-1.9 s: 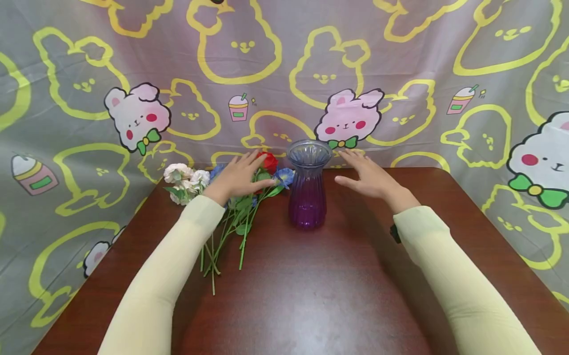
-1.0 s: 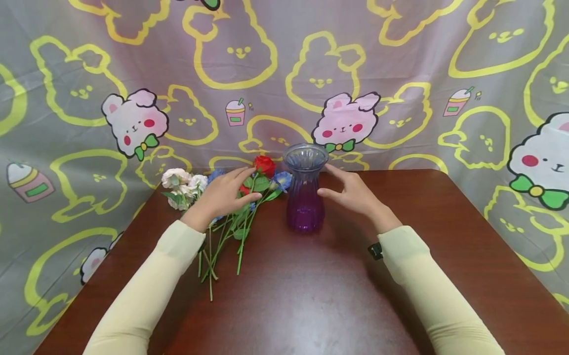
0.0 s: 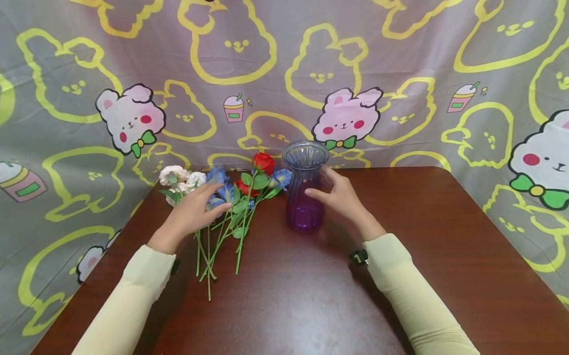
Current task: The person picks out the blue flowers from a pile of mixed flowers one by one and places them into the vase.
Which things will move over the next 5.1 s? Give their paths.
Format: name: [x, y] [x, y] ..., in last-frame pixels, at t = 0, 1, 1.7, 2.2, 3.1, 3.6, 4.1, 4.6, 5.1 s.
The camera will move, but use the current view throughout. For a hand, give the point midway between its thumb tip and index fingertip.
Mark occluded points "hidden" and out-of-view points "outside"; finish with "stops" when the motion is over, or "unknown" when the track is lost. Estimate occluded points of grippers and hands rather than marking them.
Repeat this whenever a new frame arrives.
blue iris flower: [216, 177] [216, 177] [216, 177] [216, 177] [216, 184] [213, 185] [210, 175] [205, 164] [212, 150]
left hand: [226, 195] [209, 204] [207, 221] [205, 226] [202, 224] [201, 226] [202, 219] [202, 212] [213, 207]

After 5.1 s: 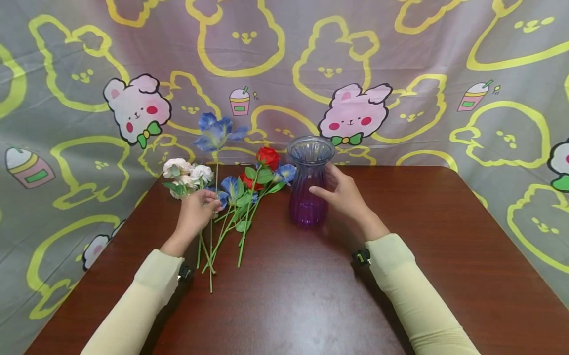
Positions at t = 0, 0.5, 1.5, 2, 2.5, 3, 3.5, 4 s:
blue iris flower: [218, 142] [235, 139] [261, 141] [291, 144] [325, 150] [335, 153] [341, 154] [343, 152]
left hand: [217, 200] [233, 200] [261, 200] [280, 201] [302, 205] [309, 209] [313, 211] [315, 211]
right hand: [314, 173] [314, 173] [327, 163] [328, 160] [326, 167] [327, 165] [331, 164] [334, 164]

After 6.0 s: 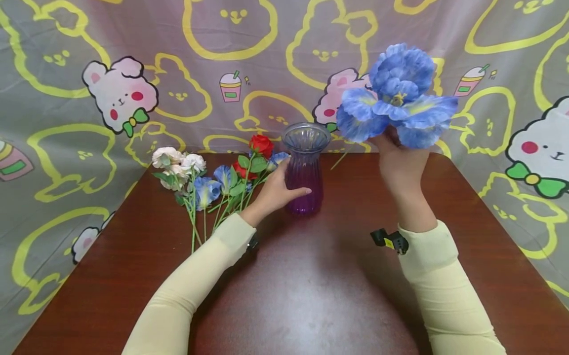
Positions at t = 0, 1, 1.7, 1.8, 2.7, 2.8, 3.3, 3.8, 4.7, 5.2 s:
blue iris flower: [394, 105] [412, 77] [353, 86] [350, 88] [319, 101] [310, 104] [291, 120] [287, 127] [286, 131] [289, 133]
right hand: [374, 117] [396, 84] [339, 97] [336, 99] [320, 116] [317, 116] [304, 131] [301, 134] [295, 142] [305, 136]

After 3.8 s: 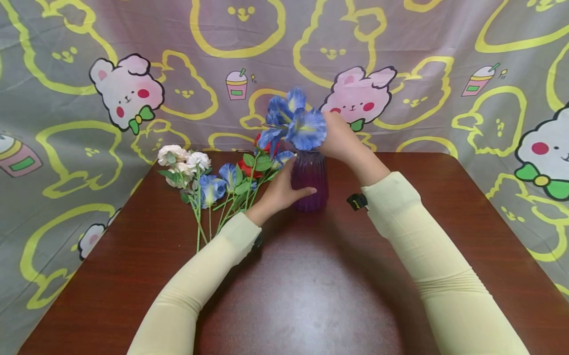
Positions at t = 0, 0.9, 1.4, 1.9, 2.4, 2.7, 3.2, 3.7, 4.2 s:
blue iris flower: [294, 125] [293, 129] [295, 132] [301, 135] [304, 138] [308, 140] stops
right hand: [309, 133] [302, 141] [312, 135] [318, 131] [323, 133] [332, 129] [343, 134] [332, 154] [315, 158]

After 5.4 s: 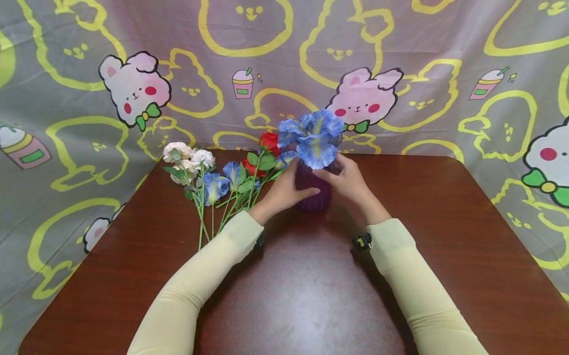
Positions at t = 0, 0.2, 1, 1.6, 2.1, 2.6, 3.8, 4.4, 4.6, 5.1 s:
left hand: [310, 169] [310, 169] [268, 164] [230, 188] [214, 207] [200, 216] [174, 221] [182, 214] [195, 215] [213, 226]

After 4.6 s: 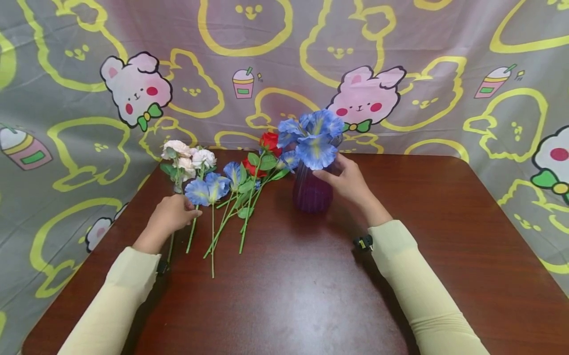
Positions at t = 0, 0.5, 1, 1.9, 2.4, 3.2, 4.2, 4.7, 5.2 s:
blue iris flower: [210, 194] [210, 194] [210, 194] [211, 193] [207, 185] [199, 174] [211, 148] [237, 138] [255, 125]
left hand: [195, 216] [213, 226] [214, 230] [213, 228] [210, 222] [206, 212] [222, 191] [243, 185] [264, 177]

